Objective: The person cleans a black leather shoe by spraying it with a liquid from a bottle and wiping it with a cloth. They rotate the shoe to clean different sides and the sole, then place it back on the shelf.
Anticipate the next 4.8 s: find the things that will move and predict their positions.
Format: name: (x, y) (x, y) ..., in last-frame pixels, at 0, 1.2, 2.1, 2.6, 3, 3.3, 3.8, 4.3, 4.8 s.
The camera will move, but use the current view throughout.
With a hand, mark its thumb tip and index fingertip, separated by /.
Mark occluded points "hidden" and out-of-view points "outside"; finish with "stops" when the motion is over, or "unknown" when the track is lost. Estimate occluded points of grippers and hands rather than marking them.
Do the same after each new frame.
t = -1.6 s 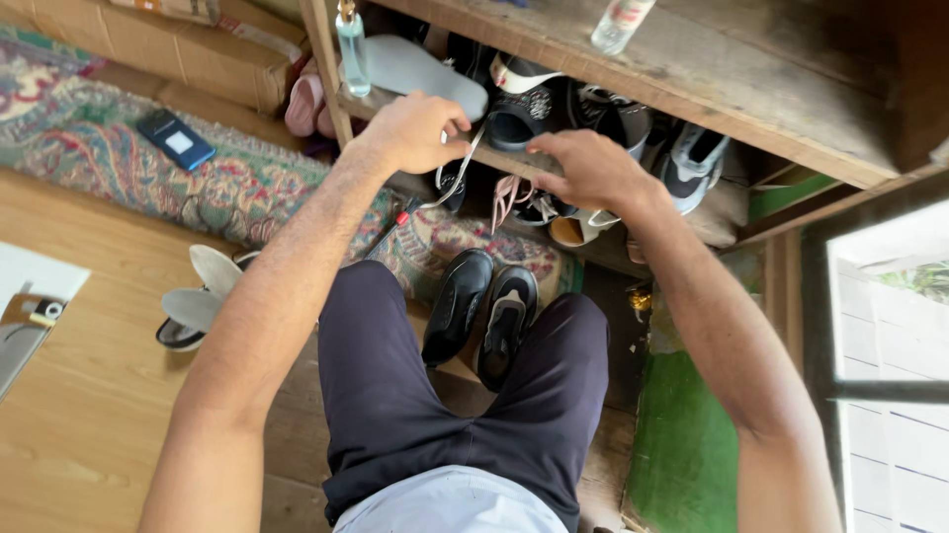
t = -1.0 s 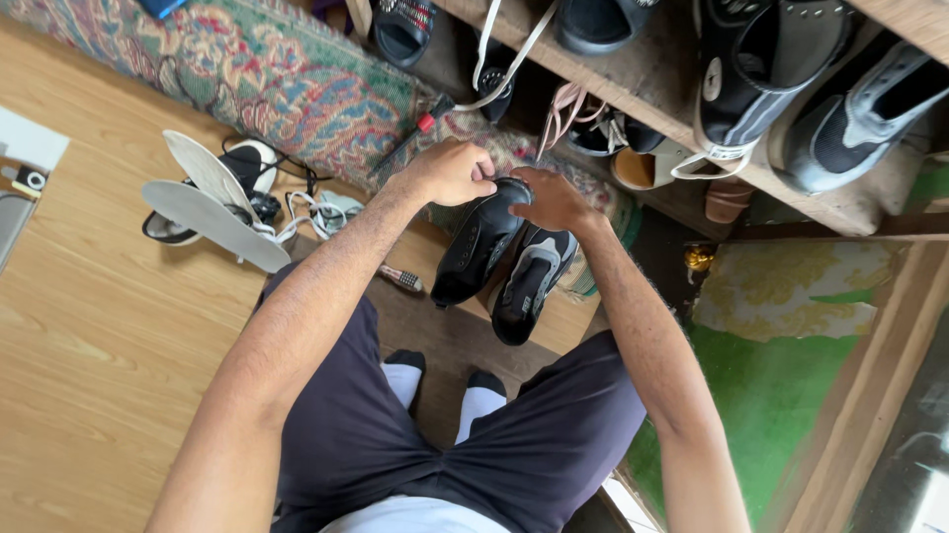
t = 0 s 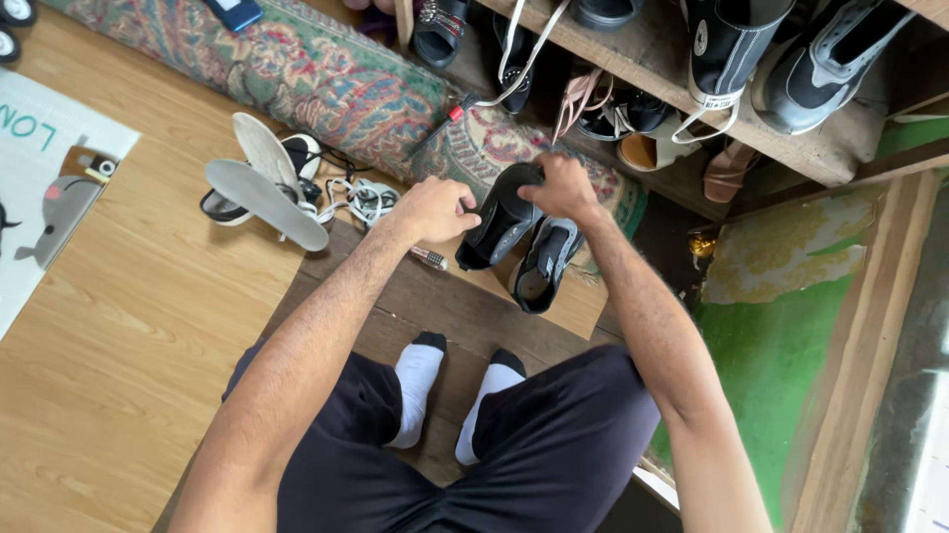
black leather shoe: (501, 218) (330, 159) (241, 149) (231, 140) (218, 139) (208, 133) (210, 131) (297, 193) (325, 279)
pale green cloth: (372, 203) (372, 203) (372, 203) (390, 174) (381, 149) (379, 145) (340, 103) (284, 172) (377, 204)
left hand: (476, 222)/(470, 208) (290, 131)/(329, 138) (212, 118)/(251, 137) (199, 111)/(243, 128) (190, 107)/(228, 117) (179, 104)/(225, 115) (194, 113)/(247, 109) (370, 214)/(390, 230) (371, 284)/(402, 268)
right hand: (522, 190)/(535, 164) (449, 125)/(450, 110) (410, 184)/(423, 165) (405, 168)/(411, 167) (406, 144)/(410, 131) (400, 136)/(403, 129) (385, 81)/(410, 57) (344, 194)/(336, 162) (447, 188)/(457, 162)

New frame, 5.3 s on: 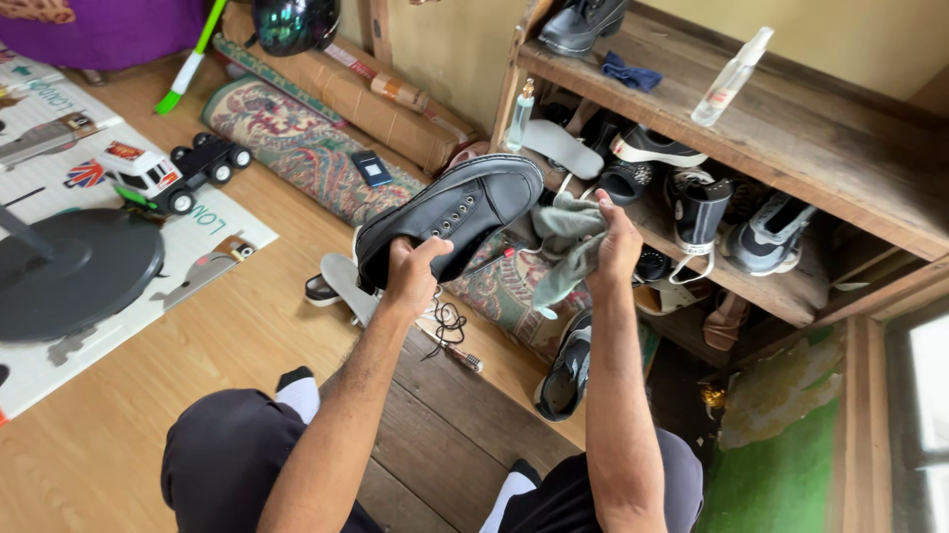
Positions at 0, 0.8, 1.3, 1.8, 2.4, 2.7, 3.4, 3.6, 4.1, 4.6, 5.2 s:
black leather shoe: (449, 216) (448, 194) (439, 219) (430, 216) (439, 211) (456, 214) (482, 221) (483, 216) (457, 199) (430, 192) (486, 218)
pale green cloth: (565, 240) (484, 212) (464, 210) (474, 236) (497, 230) (546, 207) (546, 192) (553, 195) (477, 229) (463, 265) (537, 201)
left hand: (446, 243)/(448, 229) (446, 195)/(453, 192) (430, 217)/(449, 216) (435, 224)/(454, 225) (446, 229)/(453, 251) (429, 223)/(443, 246) (432, 230)/(456, 220) (424, 228)/(455, 217) (409, 229)/(438, 216) (385, 222)/(410, 204) (458, 237)/(484, 233)
right hand: (610, 203)/(594, 193) (489, 221)/(481, 197) (471, 226)/(458, 205) (476, 248)/(464, 246) (500, 238)/(495, 222) (552, 205)/(555, 184) (546, 209)/(547, 190) (551, 211)/(555, 189) (477, 256)/(480, 228) (476, 281)/(462, 262) (531, 205)/(545, 190)

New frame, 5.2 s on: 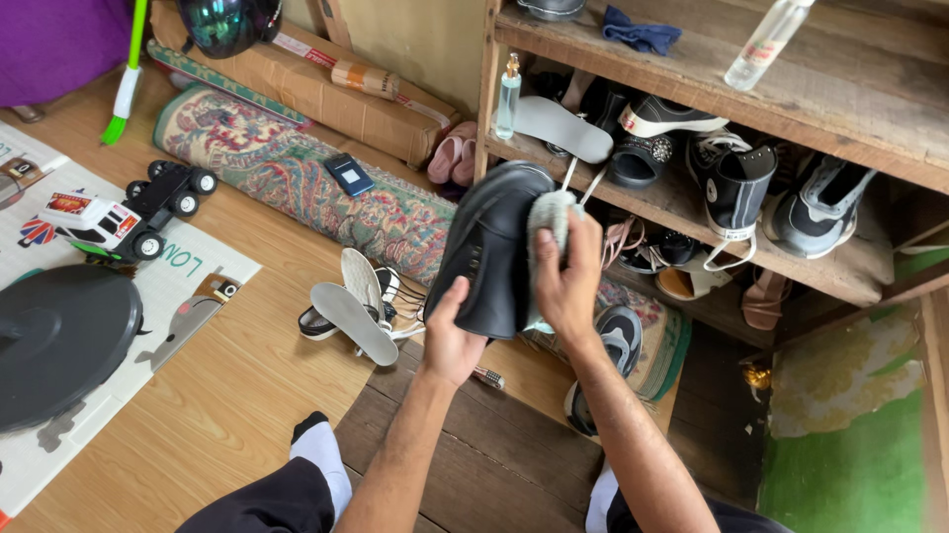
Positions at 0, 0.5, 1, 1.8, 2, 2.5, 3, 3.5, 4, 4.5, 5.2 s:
black leather shoe: (489, 247) (468, 288) (449, 313) (447, 315) (451, 320) (446, 323) (441, 315) (478, 339) (415, 281) (447, 289) (417, 274)
pale green cloth: (550, 225) (558, 219) (444, 300) (468, 288) (485, 287) (493, 295) (484, 298) (455, 278) (466, 306) (465, 264) (450, 306)
left hand: (459, 277)/(489, 265) (514, 305)/(523, 291) (503, 355)/(502, 346) (483, 339)/(489, 337) (476, 338)/(480, 335) (447, 317)/(449, 317) (390, 276)/(419, 278) (455, 300)/(471, 279) (364, 288)/(406, 271) (434, 284)/(460, 271) (371, 284)/(417, 266)
right hand: (544, 231)/(558, 208) (549, 240)/(552, 218) (452, 325)/(439, 305) (471, 299)/(460, 282) (483, 298)/(475, 280) (476, 329)/(478, 281) (470, 329)/(473, 284) (458, 303)/(456, 271) (474, 331)/(465, 313) (468, 289)/(462, 264) (459, 332)/(450, 317)

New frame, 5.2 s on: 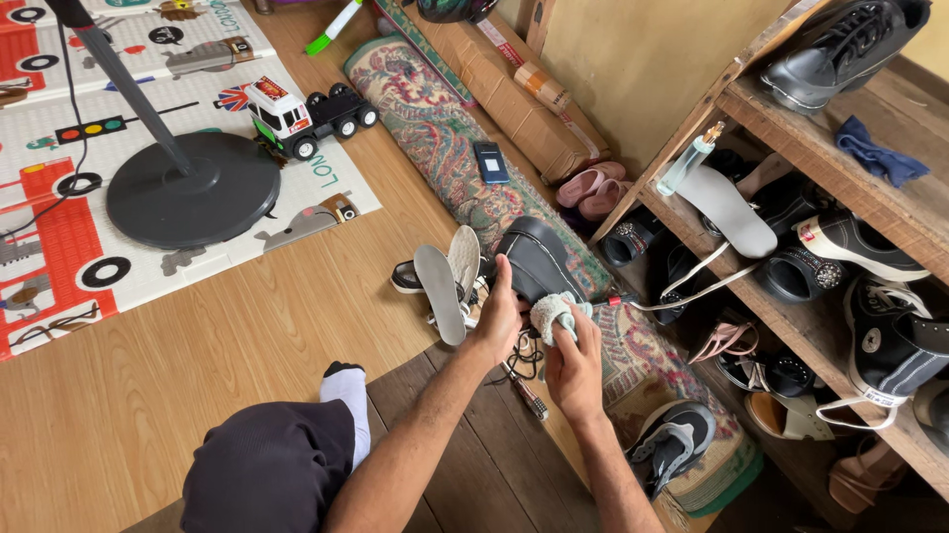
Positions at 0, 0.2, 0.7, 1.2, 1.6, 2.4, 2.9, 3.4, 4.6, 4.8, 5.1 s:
black leather shoe: (537, 272) (527, 267) (543, 357) (538, 289) (548, 290) (543, 283) (536, 266) (542, 301) (532, 301) (547, 328) (548, 343)
pale green cloth: (556, 315) (568, 326) (587, 291) (549, 317) (560, 304) (553, 318) (590, 331) (589, 286) (622, 315) (617, 301) (591, 316)
left hand: (498, 260)/(535, 266) (480, 245)/(529, 265) (560, 301)/(590, 306) (496, 257)/(547, 270) (532, 271)/(560, 274) (517, 263)/(535, 265) (508, 248)/(518, 243) (545, 277)/(552, 277) (511, 255)/(528, 259) (521, 272)/(549, 302) (550, 306)/(558, 329)
right hand: (551, 343)/(552, 326) (577, 342)/(570, 323) (582, 318)/(587, 290) (557, 347)/(545, 323) (564, 328)/(555, 303) (551, 340)/(551, 322) (595, 333)/(588, 320) (575, 316)/(586, 281) (617, 324)/(619, 307) (611, 323)/(610, 297) (584, 318)/(582, 311)

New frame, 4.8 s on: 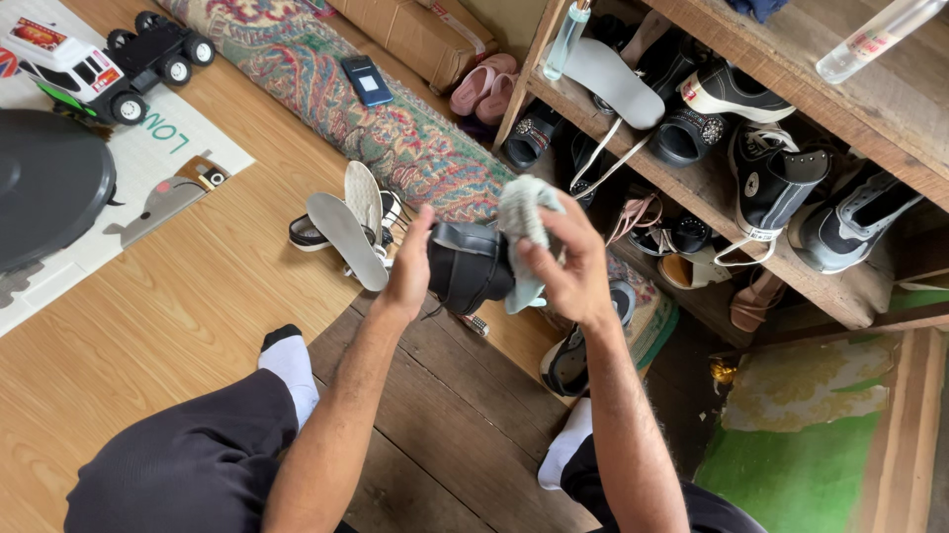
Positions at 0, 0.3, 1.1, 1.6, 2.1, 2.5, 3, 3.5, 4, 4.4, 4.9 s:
black leather shoe: (467, 265) (472, 280) (496, 314) (491, 296) (487, 293) (495, 287) (504, 248) (513, 230) (520, 238) (487, 262) (451, 232)
pale green cloth: (526, 222) (505, 243) (490, 270) (522, 260) (500, 254) (515, 240) (543, 228) (572, 216) (585, 204) (529, 223) (478, 256)
left hand: (424, 214)/(464, 237) (464, 242)/(479, 263) (515, 310)/(508, 278) (506, 316)/(495, 300) (506, 322)/(494, 299) (525, 342)/(504, 316) (528, 351)/(521, 326) (531, 275)/(513, 288) (531, 298)/(535, 274) (514, 308)/(517, 283) (443, 239)/(462, 238)
right hand: (525, 248)/(518, 220) (498, 249)/(496, 241) (510, 288)/(487, 279) (522, 274)/(509, 252) (495, 259)/(485, 249) (508, 253)/(506, 234) (527, 252)/(537, 221) (538, 246)/(572, 203) (582, 221)/(587, 198) (528, 252)/(527, 225) (492, 289)/(474, 261)

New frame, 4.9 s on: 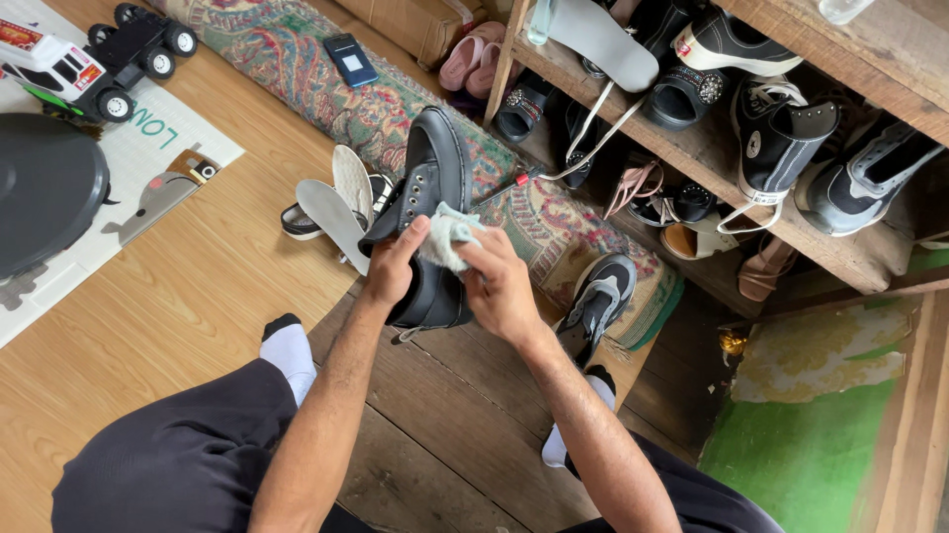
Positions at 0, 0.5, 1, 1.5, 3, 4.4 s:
black leather shoe: (427, 215) (399, 191) (420, 200) (481, 228) (464, 242) (483, 220)
pale green cloth: (451, 238) (427, 295) (496, 283) (543, 242) (545, 211) (596, 199)
left hand: (418, 223)/(439, 220) (389, 199)/(397, 192) (424, 217)/(434, 215) (497, 264)/(493, 269) (490, 298)/(479, 280) (443, 213)/(455, 206)
right hand: (469, 272)/(446, 244) (454, 323)/(424, 323) (496, 299)/(485, 279) (548, 226)/(546, 205) (540, 222)/(546, 198) (552, 207)/(597, 175)

